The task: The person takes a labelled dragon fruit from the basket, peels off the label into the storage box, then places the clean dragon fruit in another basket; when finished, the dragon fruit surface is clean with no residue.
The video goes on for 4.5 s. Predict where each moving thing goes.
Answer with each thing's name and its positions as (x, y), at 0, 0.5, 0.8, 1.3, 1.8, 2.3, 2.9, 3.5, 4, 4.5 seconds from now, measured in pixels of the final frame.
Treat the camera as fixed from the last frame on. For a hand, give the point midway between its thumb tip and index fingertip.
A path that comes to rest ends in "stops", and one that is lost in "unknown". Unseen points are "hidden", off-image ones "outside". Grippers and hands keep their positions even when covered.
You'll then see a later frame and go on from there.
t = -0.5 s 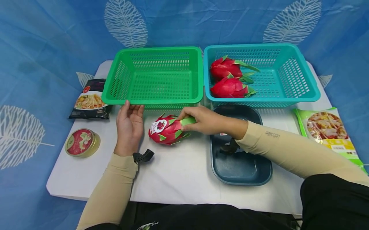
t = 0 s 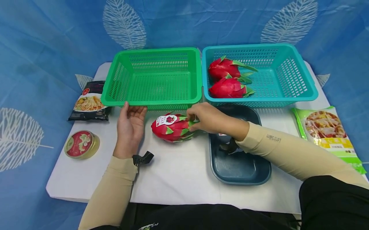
white and red fruit label: (166, 120) (166, 120) (166, 120) (167, 120) (177, 123) (231, 150) (238, 162) stops
left hand: (131, 101) (172, 119) (172, 124) (173, 126) (173, 125) (173, 125) (173, 125) (173, 125) (173, 127) (169, 128)
right hand: (190, 128) (192, 129) (188, 120) (175, 121) (188, 122) (238, 148) (243, 157) (253, 124) (285, 99) (287, 97)

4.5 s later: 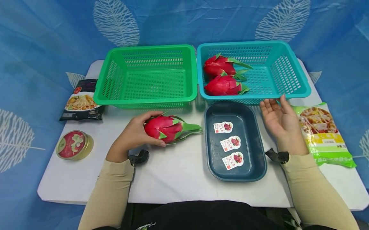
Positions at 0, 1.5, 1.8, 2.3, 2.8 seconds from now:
red dragon fruit: (167, 128) (242, 68) (261, 60) (266, 67) (264, 74)
left hand: (164, 127) (244, 65) (265, 57) (272, 64) (265, 72)

